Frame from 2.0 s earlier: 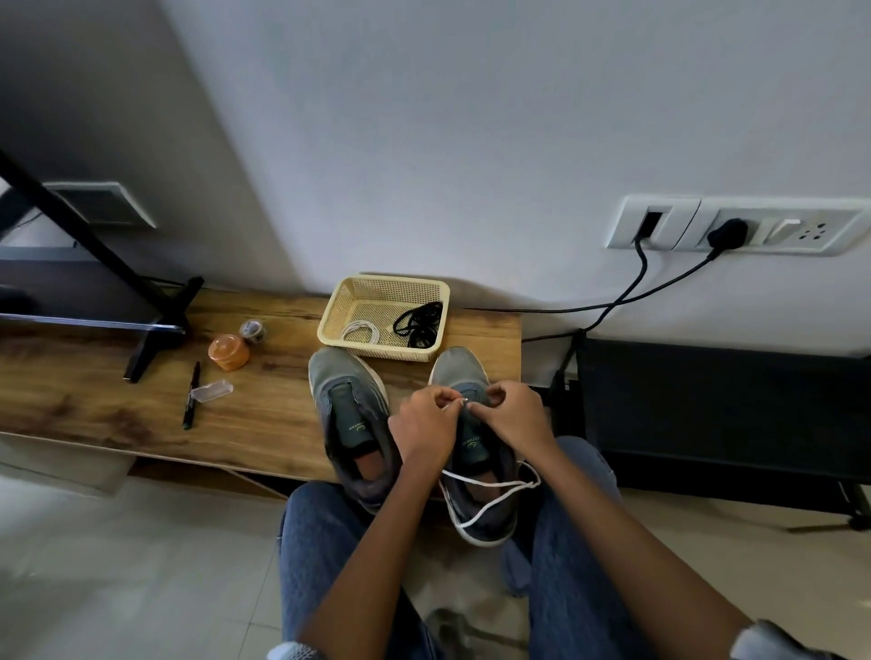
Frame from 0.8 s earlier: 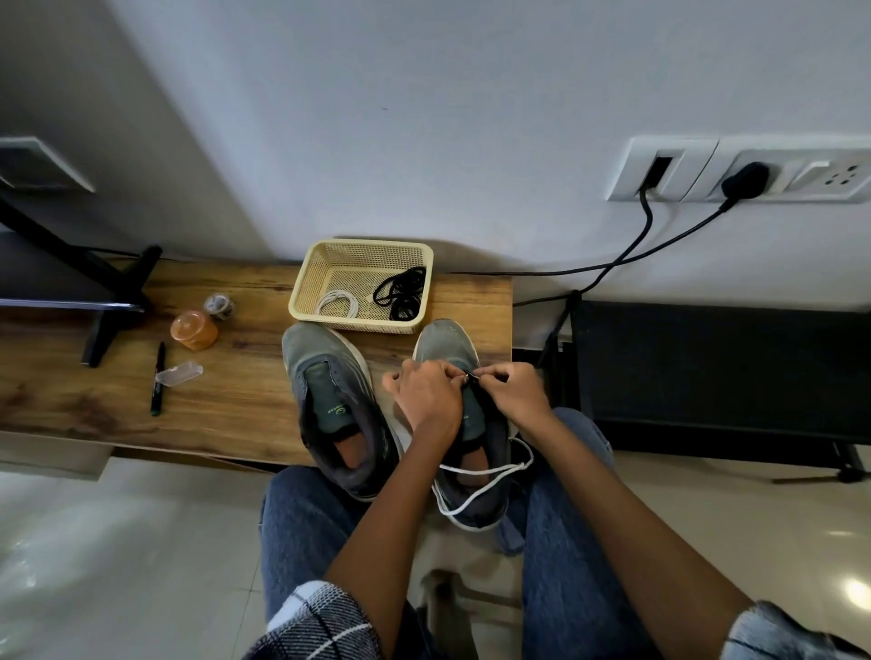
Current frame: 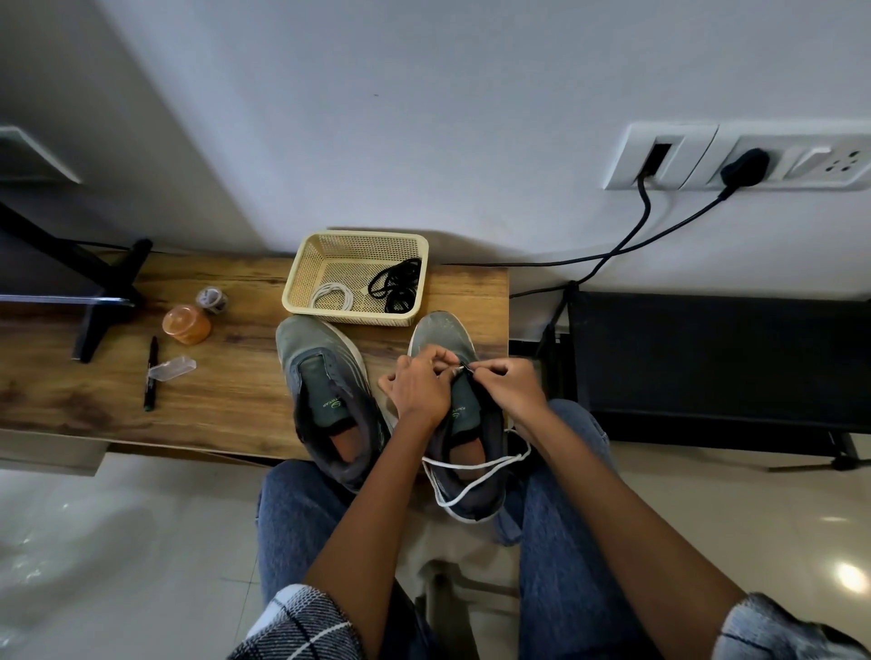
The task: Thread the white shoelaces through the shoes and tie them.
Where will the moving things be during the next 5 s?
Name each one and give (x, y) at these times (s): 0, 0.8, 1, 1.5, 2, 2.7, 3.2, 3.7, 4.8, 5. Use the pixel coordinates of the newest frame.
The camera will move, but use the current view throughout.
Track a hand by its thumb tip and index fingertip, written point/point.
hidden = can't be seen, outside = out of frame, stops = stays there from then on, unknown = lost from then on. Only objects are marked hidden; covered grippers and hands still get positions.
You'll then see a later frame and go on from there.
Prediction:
white shoelace: (476, 467) (476, 467) (477, 466) (477, 465) (478, 466) (477, 469) (474, 470) (472, 470) (448, 479) (448, 481)
left hand: (449, 361)/(452, 360) (451, 375)/(440, 379) (450, 377)/(438, 379) (450, 377)/(436, 381) (448, 375)/(437, 388) (459, 360)/(458, 359) (450, 372)/(455, 362) (448, 369)/(457, 359) (448, 379)/(453, 376) (446, 378)/(452, 378)
right hand: (476, 370)/(467, 365) (481, 370)/(469, 364) (483, 369)/(469, 365) (487, 372)/(470, 365) (485, 373)/(470, 365) (475, 371)/(469, 363) (475, 373)/(469, 370) (461, 371)/(464, 370) (466, 424)/(469, 390) (467, 432)/(469, 392)

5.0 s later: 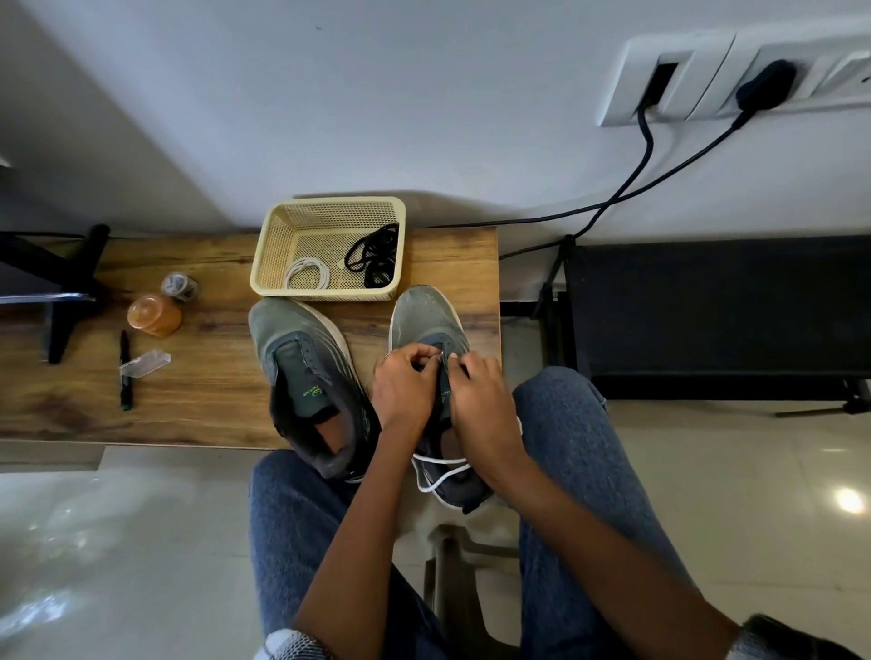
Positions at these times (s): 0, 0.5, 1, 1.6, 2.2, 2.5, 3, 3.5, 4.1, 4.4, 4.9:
grey sneaker: (442, 400) (445, 399) (450, 396) (458, 393) (456, 394) (455, 393) (457, 394) (453, 395) (448, 394) stops
white shoelace: (442, 463) (455, 458) (467, 455) (475, 449) (473, 453) (472, 454) (473, 454) (468, 456) (461, 453) stops
left hand: (434, 354)/(439, 354) (434, 347)/(437, 348) (435, 345)/(436, 348) (442, 338)/(444, 344) (441, 338)/(443, 345) (441, 338)/(443, 342) (441, 335)/(442, 339) (439, 340)/(424, 325) (442, 347)/(443, 342) (439, 348)/(435, 343) (443, 346)/(450, 330)
right hand: (459, 410)/(458, 369) (445, 359)/(454, 353) (456, 339)/(455, 342) (467, 342)/(462, 336) (460, 341)/(455, 337) (459, 339)/(454, 336) (459, 336)/(449, 341) (459, 339)/(456, 348) stops

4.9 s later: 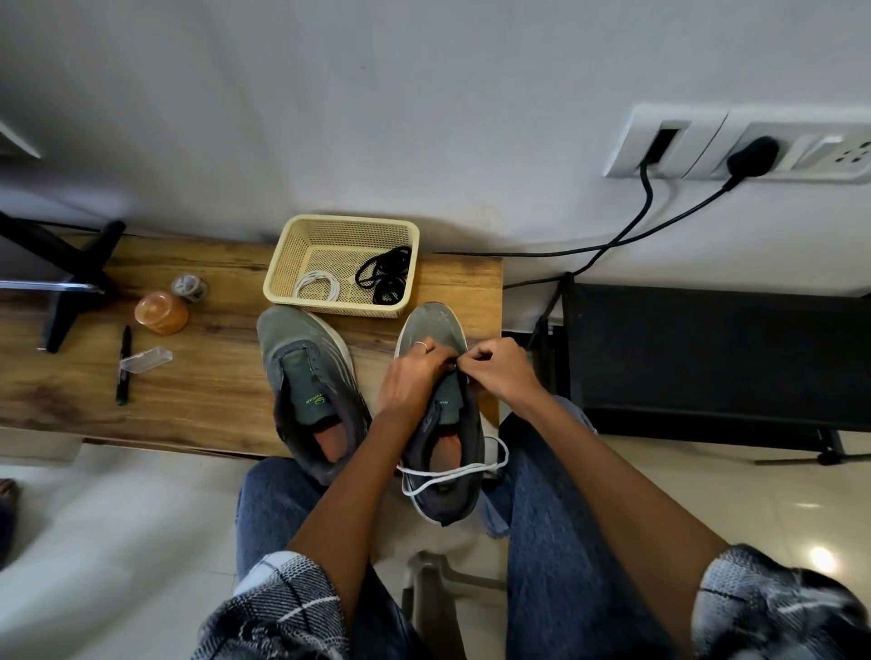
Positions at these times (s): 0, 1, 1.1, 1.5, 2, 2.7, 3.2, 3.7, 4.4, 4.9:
left hand: (446, 366)/(453, 351) (448, 364)/(438, 363) (448, 359)/(440, 357) (448, 355)/(442, 354) (444, 364)/(439, 365) (447, 363)/(440, 361) (443, 357)/(438, 364) (447, 354)/(440, 361) (441, 358)/(435, 356) (444, 366)/(437, 371)
right hand: (462, 366)/(456, 371) (460, 360)/(459, 363) (460, 360)/(458, 361) (462, 360)/(458, 358) (465, 365)/(460, 365) (462, 361)/(458, 364) (460, 357)/(459, 360) (467, 363)/(460, 362) (445, 359)/(453, 360) (452, 366)/(453, 360)

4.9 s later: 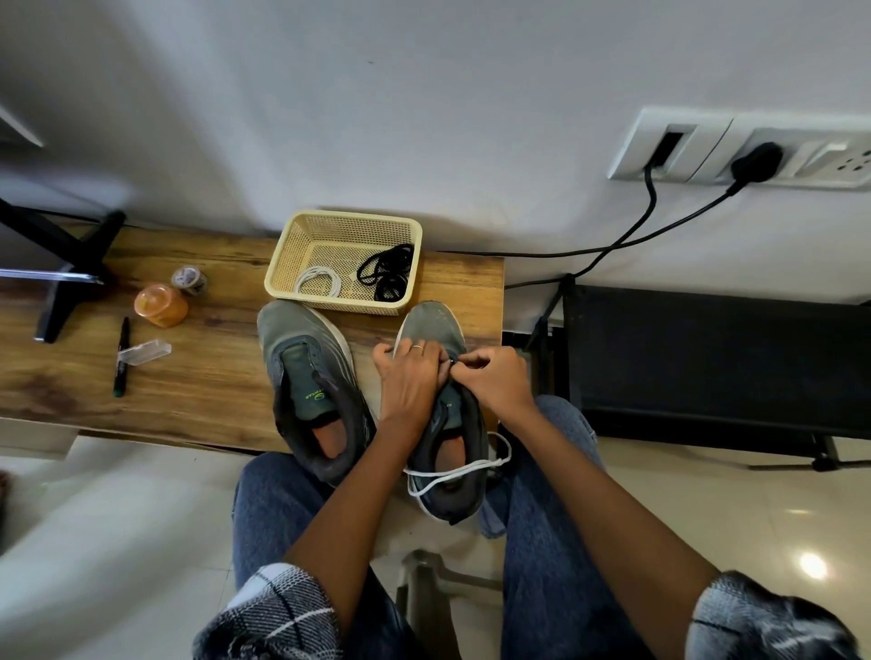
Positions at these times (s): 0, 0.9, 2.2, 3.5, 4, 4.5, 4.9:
white shoelace: (457, 471) (460, 472) (461, 473) (459, 463) (473, 419) (465, 412) (444, 305)
left hand: (444, 364)/(438, 370) (448, 358)/(437, 361) (446, 361)/(441, 366) (424, 398)/(418, 371) (428, 392)/(437, 384) (461, 374)/(468, 390) (435, 350)/(456, 355)
right hand: (453, 365)/(454, 359) (456, 366)/(456, 357) (454, 369)/(456, 357) (497, 441)/(495, 429) (495, 350)/(492, 355) (463, 329)/(468, 343) (459, 289)/(456, 291)

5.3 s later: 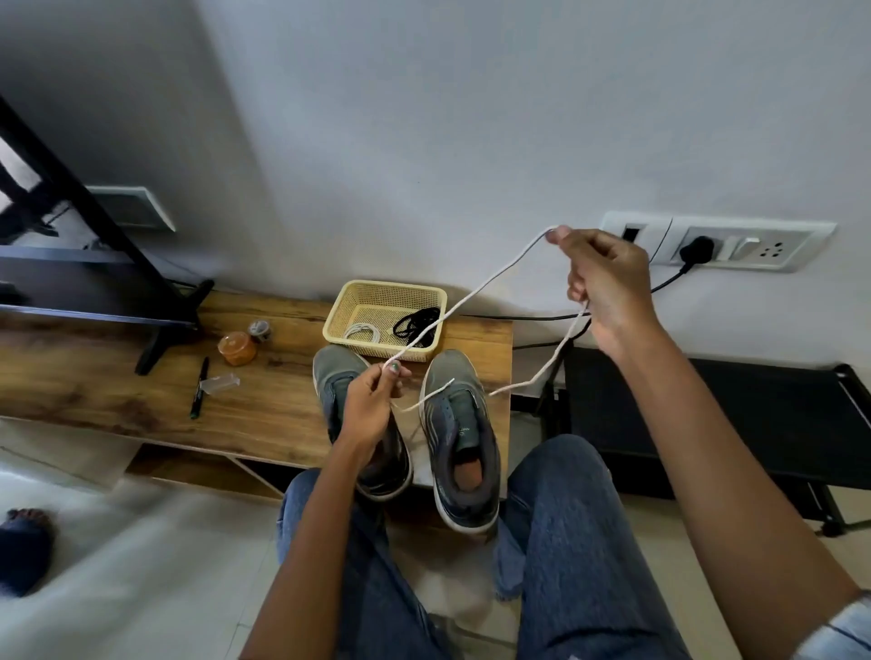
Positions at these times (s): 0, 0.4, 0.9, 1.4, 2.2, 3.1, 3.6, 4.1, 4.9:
white shoelace: (490, 280) (483, 309) (445, 389) (417, 378) (388, 374) stops
left hand: (393, 363)/(411, 375) (488, 374)/(487, 357) (499, 381)/(519, 390) (443, 362)/(464, 349) (474, 401)/(474, 381) (462, 400)/(465, 400) (465, 398)/(467, 398) stops
right hand: (561, 233)/(550, 242) (494, 267)/(474, 254) (457, 300)/(441, 288) (496, 375)/(491, 378) (474, 398)/(473, 390) (482, 398)/(480, 395) (489, 403)/(484, 400) (487, 402)/(480, 397) (480, 398)/(475, 393)

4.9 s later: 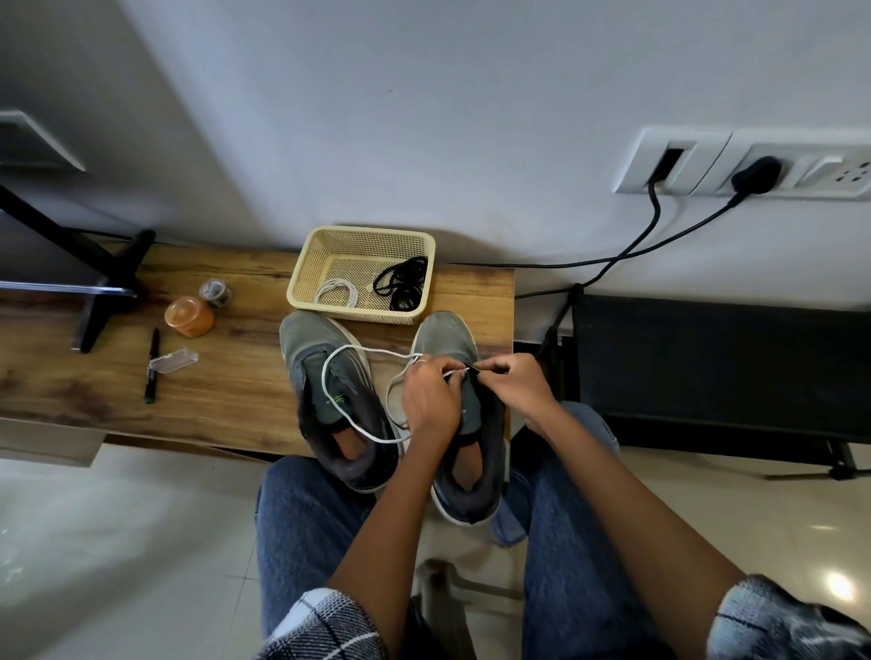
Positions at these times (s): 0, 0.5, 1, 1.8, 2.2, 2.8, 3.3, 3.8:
white shoelace: (369, 350) (370, 349) (370, 349) (372, 347) (377, 348) (457, 371) (447, 372) (423, 369)
left hand: (458, 368)/(462, 365) (459, 369)/(461, 367) (458, 368)/(460, 365) (464, 368)/(457, 362) (465, 370)/(459, 364) (457, 370)/(447, 364) (442, 384)/(428, 366) (447, 408)/(432, 386)
right hand: (477, 371)/(472, 365) (478, 373)/(472, 366) (479, 375)/(471, 368) (476, 359)/(475, 364) (510, 356)/(499, 358) (589, 305)/(580, 298) (493, 342)/(481, 334) (443, 372)/(438, 364)

